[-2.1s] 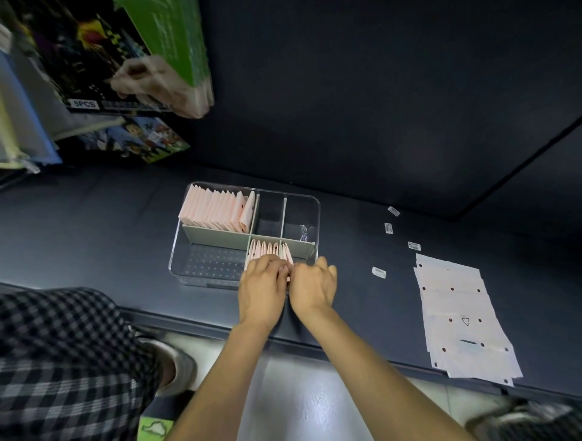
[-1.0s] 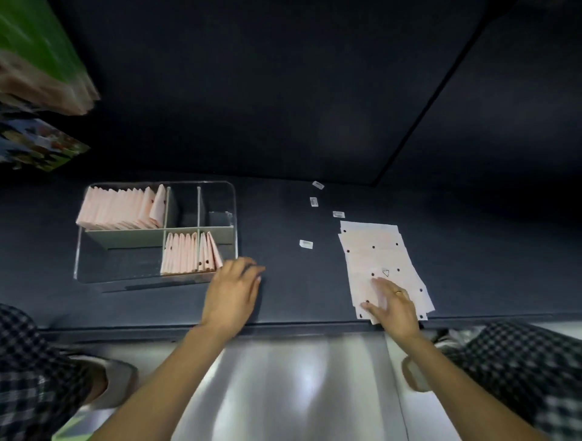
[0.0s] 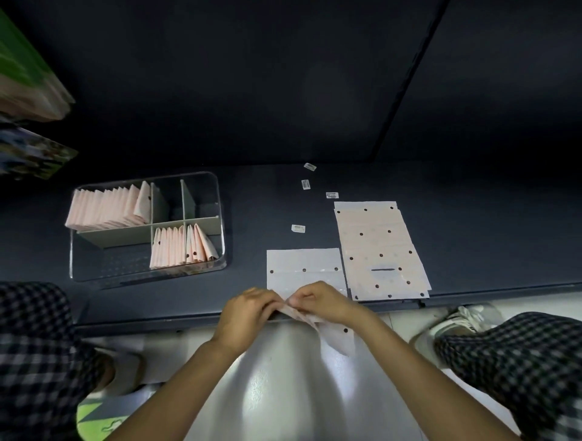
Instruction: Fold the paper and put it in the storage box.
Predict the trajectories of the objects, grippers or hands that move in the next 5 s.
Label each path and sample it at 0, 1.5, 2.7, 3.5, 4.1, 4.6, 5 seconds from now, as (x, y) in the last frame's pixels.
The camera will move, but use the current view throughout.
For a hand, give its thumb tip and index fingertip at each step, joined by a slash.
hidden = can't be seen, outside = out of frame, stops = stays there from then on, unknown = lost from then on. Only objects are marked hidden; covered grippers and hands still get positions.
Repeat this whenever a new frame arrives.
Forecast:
pink dotted paper bag: (307, 289) (285, 282) (286, 271) (285, 269) (286, 270) (268, 285) (270, 285)
left hand: (278, 301)/(281, 304) (289, 338)/(288, 302) (256, 277)/(248, 272) (289, 307)/(286, 270) (290, 301)/(290, 276) (268, 323)/(277, 313) (269, 305)/(268, 302)
right hand: (291, 301)/(287, 307) (317, 290)/(317, 281) (321, 265)/(326, 268) (273, 297)/(275, 266) (334, 286)/(328, 279) (281, 330)/(280, 309) (284, 301)/(289, 302)

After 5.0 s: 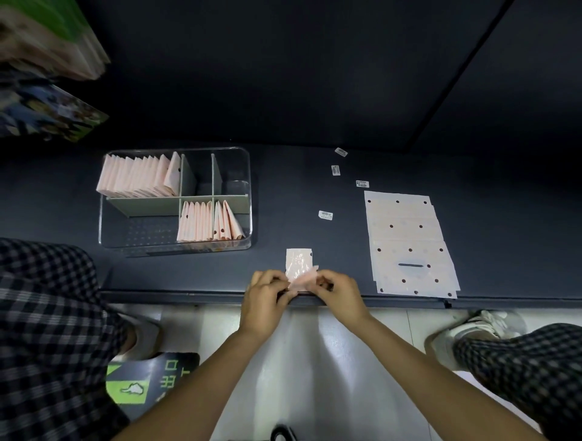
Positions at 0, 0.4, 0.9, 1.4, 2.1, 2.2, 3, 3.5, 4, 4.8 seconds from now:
pink dotted paper bag: (301, 270) (300, 269) (300, 267) (299, 271) (300, 290) (302, 293) (246, 211) (232, 212) (228, 220) hidden
left hand: (292, 289)/(290, 286) (287, 277)/(279, 277) (306, 314)/(298, 272) (308, 325)/(308, 277) (287, 289)/(284, 281) (289, 292)/(288, 290) (234, 226)/(232, 224) (218, 226)/(220, 224) (220, 226)/(225, 221) (306, 274)/(310, 254)
right hand: (307, 287)/(313, 289) (304, 278)/(309, 278) (303, 279)/(311, 279) (304, 257)/(297, 244) (316, 274)/(313, 275) (313, 276)/(314, 268) (260, 215)/(260, 220) (243, 209)/(247, 207) (234, 222)/(237, 238) (389, 284)/(399, 266)

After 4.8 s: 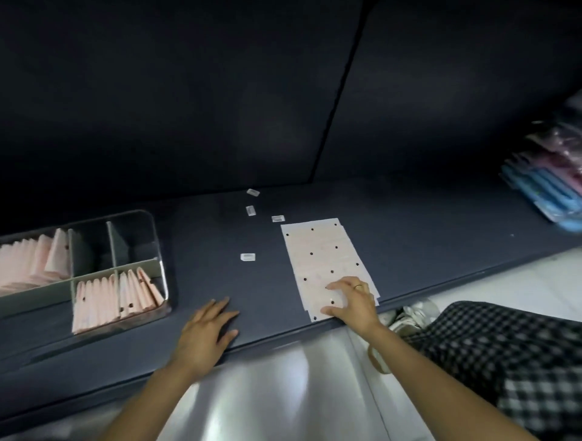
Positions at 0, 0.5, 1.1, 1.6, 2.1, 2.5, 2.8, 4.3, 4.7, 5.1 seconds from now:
pink dotted paper bag: (327, 267) (321, 273) (252, 300) (245, 303) (243, 302) (245, 303) (245, 303) (245, 296) (251, 293) (250, 293)
left hand: (238, 324)/(240, 301) (262, 325)/(261, 285) (224, 314)/(214, 332) (209, 303)/(203, 287) (254, 364)/(241, 319) (242, 359)/(239, 322) (239, 340)/(237, 323) (224, 314)/(222, 309) (228, 307)/(221, 284) (253, 324)/(248, 288)
right hand: (320, 309)/(326, 289) (305, 288)/(303, 290) (281, 277)/(268, 297) (278, 292)/(287, 302) (262, 305)/(265, 288) (290, 332)/(286, 317) (285, 318)/(286, 321) (267, 308)/(272, 303) (273, 281)/(280, 282) (276, 278)/(283, 272)

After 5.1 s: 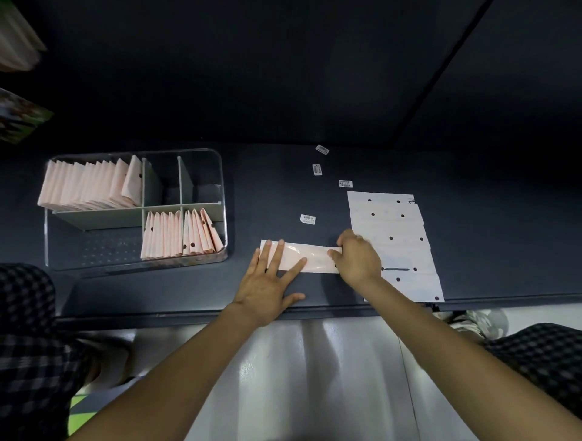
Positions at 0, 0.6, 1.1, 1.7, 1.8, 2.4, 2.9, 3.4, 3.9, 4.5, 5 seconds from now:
pink dotted paper bag: (303, 257) (302, 271) (306, 273) (300, 261) (300, 259) (298, 261) (298, 265) (300, 292) (268, 231) (214, 223) (210, 230)
left hand: (303, 290)/(303, 252) (299, 324)/(300, 273) (302, 308)/(307, 286) (289, 265)/(287, 265) (287, 262)/(283, 250) (309, 322)/(298, 274) (309, 313)/(299, 280) (277, 296)/(285, 271) (219, 232)/(207, 236) (202, 235)/(196, 239) (201, 237)/(203, 232)
right hand: (333, 248)/(341, 243) (313, 276)/(317, 273) (312, 312)/(310, 270) (309, 268)/(314, 274) (307, 263)/(311, 270) (295, 251)/(293, 251) (294, 252)/(292, 242) (307, 275)/(311, 258) (281, 240)/(285, 244) (220, 225)/(229, 223) (211, 230)/(222, 237)

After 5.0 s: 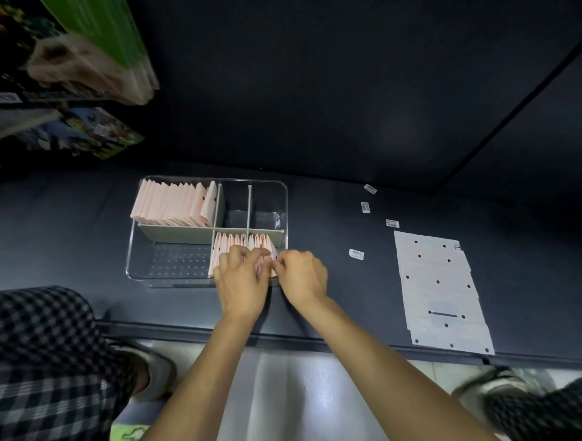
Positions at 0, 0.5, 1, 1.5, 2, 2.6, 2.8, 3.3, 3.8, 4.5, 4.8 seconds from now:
pink dotted paper bag: (441, 290) (440, 289) (424, 295) (375, 312) (355, 304) (353, 305) (351, 305) (351, 306) (350, 305) (353, 301) (353, 294)
left hand: (263, 261)/(265, 257) (344, 309)/(342, 299) (347, 333)/(351, 299) (343, 316)/(336, 319) (321, 295)/(313, 296) (351, 364)/(349, 316) (351, 367)/(353, 319) (351, 369)/(354, 320) (350, 355)/(348, 323) (341, 317)/(335, 311) (320, 295)/(315, 279)
right hand: (273, 256)/(280, 263) (407, 320)/(421, 298) (409, 310)/(405, 314) (387, 300)/(373, 323) (385, 292)/(401, 307) (384, 293)/(396, 305) (388, 289)/(391, 299) (397, 366)/(395, 329) (383, 332)/(388, 337) (382, 318)/(377, 310) (376, 293)/(384, 290)

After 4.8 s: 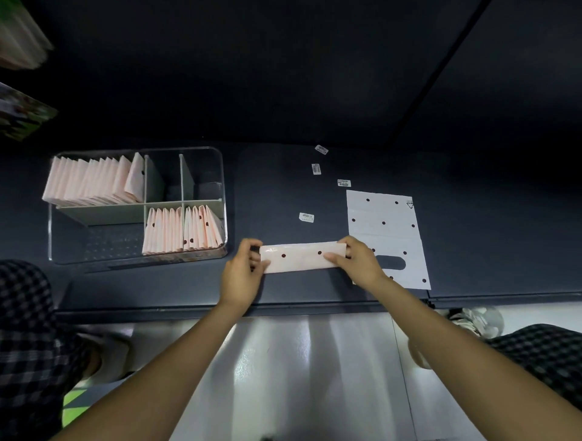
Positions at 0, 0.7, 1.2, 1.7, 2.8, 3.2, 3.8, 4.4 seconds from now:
pink dotted paper bag: (303, 256) (302, 255) (300, 256) (297, 266) (298, 258) (298, 257) (297, 263) (302, 278)
left hand: (268, 262)/(261, 246) (308, 294)/(299, 251) (308, 296)/(306, 256) (303, 315)/(302, 266) (286, 272)/(280, 258) (307, 305)/(300, 267) (311, 322)/(309, 270) (296, 295)/(291, 277)
right hand: (325, 253)/(334, 249) (327, 244)/(338, 234) (314, 267)/(320, 238) (321, 275)/(327, 280) (305, 263)/(312, 274) (303, 262)/(308, 268) (287, 251)/(280, 244) (308, 266)/(316, 259)

